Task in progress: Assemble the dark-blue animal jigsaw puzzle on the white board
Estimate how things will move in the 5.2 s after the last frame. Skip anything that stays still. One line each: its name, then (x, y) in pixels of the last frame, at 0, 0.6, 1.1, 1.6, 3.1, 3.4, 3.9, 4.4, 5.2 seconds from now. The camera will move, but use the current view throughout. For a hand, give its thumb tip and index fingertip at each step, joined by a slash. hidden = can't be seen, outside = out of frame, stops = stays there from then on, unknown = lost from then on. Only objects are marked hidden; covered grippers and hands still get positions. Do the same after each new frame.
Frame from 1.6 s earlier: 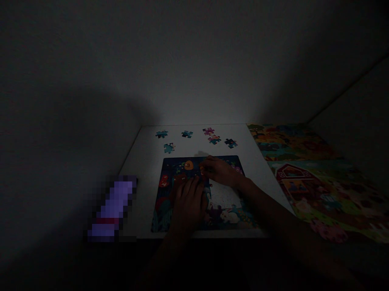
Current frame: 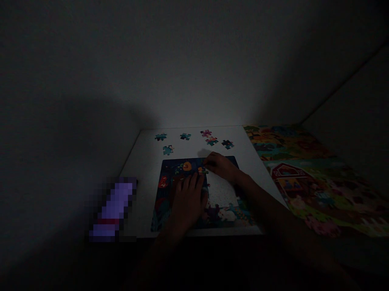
teal and blue puzzle piece: (160, 137) (160, 137) (160, 137) (160, 137) (160, 137) (160, 137) (175, 140) (182, 145) (184, 147)
left hand: (205, 191)/(203, 176) (172, 201)/(180, 187) (188, 218)/(182, 194) (190, 214)/(183, 191) (170, 147)/(167, 142) (170, 146)/(165, 139) (171, 151)/(180, 144) (177, 150)/(178, 140) (180, 150)/(180, 145)
right hand: (206, 167)/(203, 166) (207, 166)/(203, 167) (202, 172)/(202, 167) (203, 168)/(201, 169) (220, 150)/(220, 150) stops

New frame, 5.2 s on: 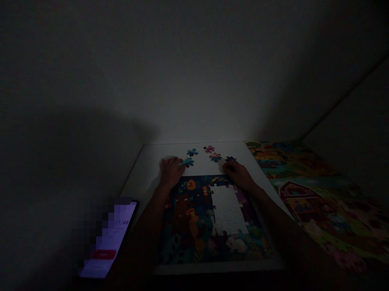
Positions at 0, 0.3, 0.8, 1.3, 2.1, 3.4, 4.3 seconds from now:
teal and blue puzzle piece: (188, 162) (189, 163) (190, 163) (194, 165) (196, 169) (185, 166) (185, 166)
left hand: (183, 166)/(183, 161) (185, 167)/(185, 162) (188, 168)/(186, 162) (193, 170)/(189, 166) (194, 171)/(193, 162) (176, 164)/(176, 166) (157, 163)/(162, 159)

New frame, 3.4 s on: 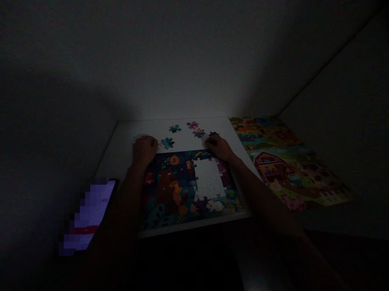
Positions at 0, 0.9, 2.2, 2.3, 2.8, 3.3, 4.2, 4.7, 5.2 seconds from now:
teal and pink puzzle piece: (199, 133) (199, 133) (199, 132) (200, 132) (198, 131) (200, 135) (203, 144) stops
left hand: (156, 141)/(157, 143) (134, 140)/(140, 136) (139, 139)/(145, 137) (139, 139)/(145, 137) (139, 139)/(145, 136) (140, 138)/(145, 137) (141, 139)/(147, 136) stops
right hand: (207, 144)/(205, 144) (202, 143)/(200, 143) (199, 138)/(198, 127) (199, 138)/(198, 128) (200, 137)/(200, 131) unknown

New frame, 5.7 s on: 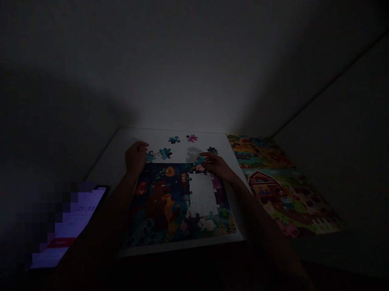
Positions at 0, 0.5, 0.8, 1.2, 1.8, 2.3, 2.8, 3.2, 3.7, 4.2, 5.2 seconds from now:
teal and pink puzzle piece: (199, 163) (207, 156) (206, 158) (206, 157) (203, 159) (201, 164) (198, 172) (199, 171) (201, 170) (204, 164) (197, 181)
left hand: (142, 148)/(148, 146) (142, 148)/(148, 146) (142, 148)/(148, 146) (142, 148)/(148, 146) (146, 149)/(152, 147) (147, 149)/(153, 147) (154, 152)/(161, 150) stops
right hand: (202, 165)/(200, 156) (209, 158)/(209, 151) (208, 161)/(211, 154) (209, 157)/(215, 155) (207, 163)/(210, 155) (205, 166)/(201, 157) (201, 171)/(197, 165) (201, 170)/(205, 165) (202, 169)/(205, 162) (208, 163)/(208, 159) (197, 178)/(193, 173)

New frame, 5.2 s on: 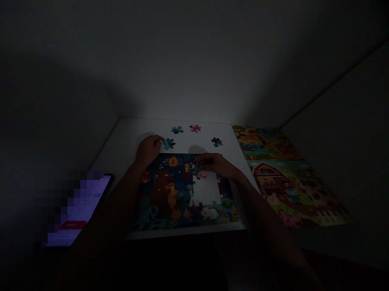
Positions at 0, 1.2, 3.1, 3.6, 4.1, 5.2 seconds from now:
teal and pink puzzle piece: (200, 171) (199, 168) (207, 146) stops
left hand: (158, 142)/(165, 140) (159, 142)/(165, 141) (162, 141)/(165, 141) (162, 141)/(165, 140) (159, 140)/(164, 137) (153, 135)/(157, 132)
right hand: (201, 169)/(196, 164) (200, 164)/(197, 160) (195, 132)/(194, 127) (195, 132)/(200, 125) (195, 132)/(198, 129) (179, 137)/(180, 127)

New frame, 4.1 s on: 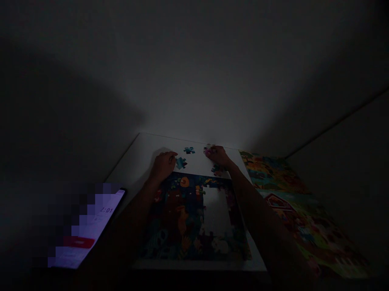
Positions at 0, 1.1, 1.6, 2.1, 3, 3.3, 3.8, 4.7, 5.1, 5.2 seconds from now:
teal and dark-green puzzle piece: (189, 150) (191, 153) (198, 152) (214, 176) (213, 188) (212, 189) (210, 187) (208, 175) (202, 165) (203, 165)
left hand: (174, 158)/(178, 155) (169, 154)/(172, 150) (170, 153)/(173, 151) (172, 155)/(174, 152) (191, 172)/(194, 170) (199, 185)/(202, 180) (199, 186)/(202, 181) (196, 177)/(199, 176) (195, 174)/(200, 168) (196, 175)/(201, 168)
right hand: (206, 154)/(208, 151) (190, 156)/(192, 148) (198, 153)/(198, 151) (216, 179)/(215, 171) (215, 189)/(217, 185) (214, 190)/(216, 187) (214, 188)/(216, 185) (211, 171)/(214, 170) (205, 165)/(205, 163) (205, 166)/(204, 164)

